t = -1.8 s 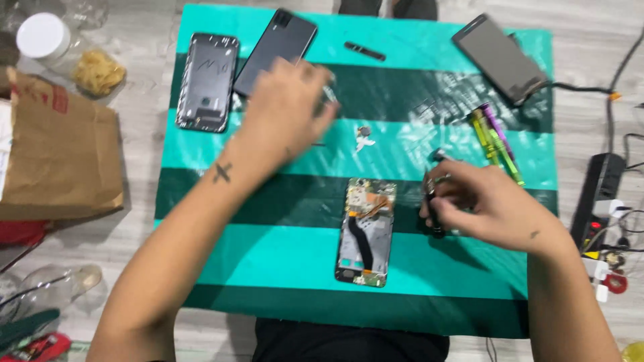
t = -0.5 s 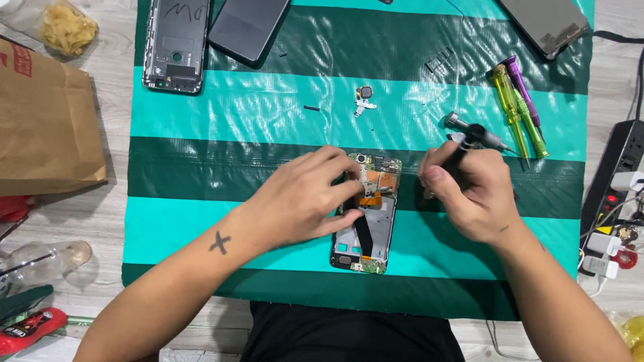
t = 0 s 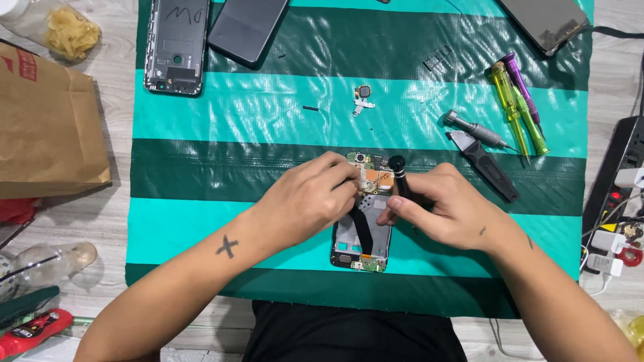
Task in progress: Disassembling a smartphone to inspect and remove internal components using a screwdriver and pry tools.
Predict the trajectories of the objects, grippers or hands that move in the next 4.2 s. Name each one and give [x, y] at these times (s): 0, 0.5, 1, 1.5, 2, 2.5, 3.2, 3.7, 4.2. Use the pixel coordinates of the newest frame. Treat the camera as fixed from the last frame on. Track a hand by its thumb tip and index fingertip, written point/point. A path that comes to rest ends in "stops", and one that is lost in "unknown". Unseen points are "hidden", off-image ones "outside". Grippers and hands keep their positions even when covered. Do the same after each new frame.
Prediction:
black precision screwdriver: [401, 184] [399, 181] [400, 180] [397, 178] [396, 178] [404, 181] [410, 201] [413, 195] [413, 192]
small orange flex cable: [361, 175] [354, 145] [323, 109] [280, 94] [276, 107] stops
left hand: [356, 186]/[351, 186] [334, 157]/[344, 162] [315, 133]/[320, 134] [268, 99]/[267, 102] [243, 99]/[256, 94] [297, 177]/[295, 184] [323, 204]/[306, 210] [351, 206]/[335, 198] [357, 207]/[341, 199]
right hand: [394, 197]/[398, 219] [389, 194]/[393, 219] [391, 194]/[392, 215] [389, 192]/[387, 210] [387, 194]/[381, 206] [386, 199]/[375, 199] [382, 206]/[367, 209] [384, 201]/[378, 202] [388, 195]/[379, 201]

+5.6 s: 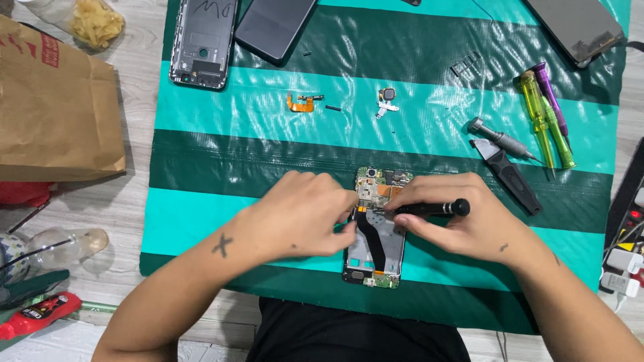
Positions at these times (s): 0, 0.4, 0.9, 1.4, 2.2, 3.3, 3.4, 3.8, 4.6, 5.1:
black precision screwdriver: [428, 209] [429, 218] [431, 214] [442, 215] [437, 217] [456, 260] [454, 262] [434, 258] stops
black-handled pry blade: [508, 176] [508, 176] [508, 176] [508, 176] [508, 176] [508, 176] [508, 176] [503, 179] [413, 275] [411, 275]
opened smartphone with exposed circuit board: [377, 227] [377, 227] [377, 227] [377, 227] [375, 225] [377, 203] stops
left hand: [349, 226]/[330, 219] [354, 231]/[346, 202] [365, 254]/[365, 242] [365, 273]/[375, 263] [360, 271]/[373, 258] [373, 266]/[373, 237] [373, 266]/[374, 236] [371, 267]/[368, 244] [364, 267]/[374, 243] [367, 266]/[374, 244]
right hand: [402, 224]/[393, 213] [405, 231]/[389, 214] [407, 227]/[393, 212] [414, 226]/[404, 217] [411, 226]/[401, 216] [437, 259]/[425, 237] [433, 262]/[423, 237] [513, 202]/[530, 176] [411, 292]/[399, 262] [400, 288]/[394, 262]

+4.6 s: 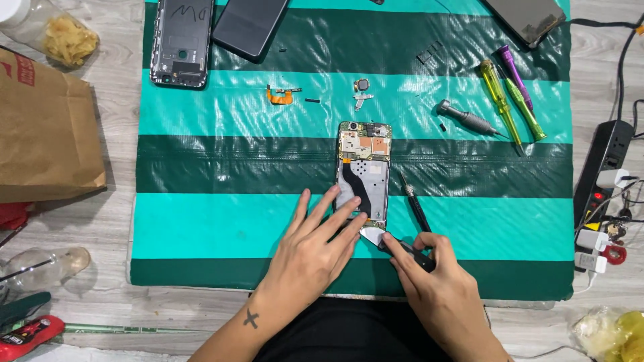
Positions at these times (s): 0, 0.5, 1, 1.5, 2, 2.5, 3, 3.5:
black-handled pry blade: [402, 250] [401, 251] [401, 252] [427, 225] [378, 157] [374, 151] [370, 148] [381, 149]
left hand: [354, 242]/[362, 217] [357, 241]/[362, 218] [358, 240]/[361, 217] [374, 238]/[371, 197] [378, 224]/[375, 186] [364, 218]/[370, 194] [363, 221]/[370, 184] [361, 223]/[365, 183]
right hand: [401, 263]/[387, 235] [391, 262]/[382, 235] [389, 264]/[381, 237] [424, 239]/[415, 210] [392, 166]/[379, 144] [370, 146]/[357, 132] [371, 150]/[352, 128] [373, 158]/[353, 133]

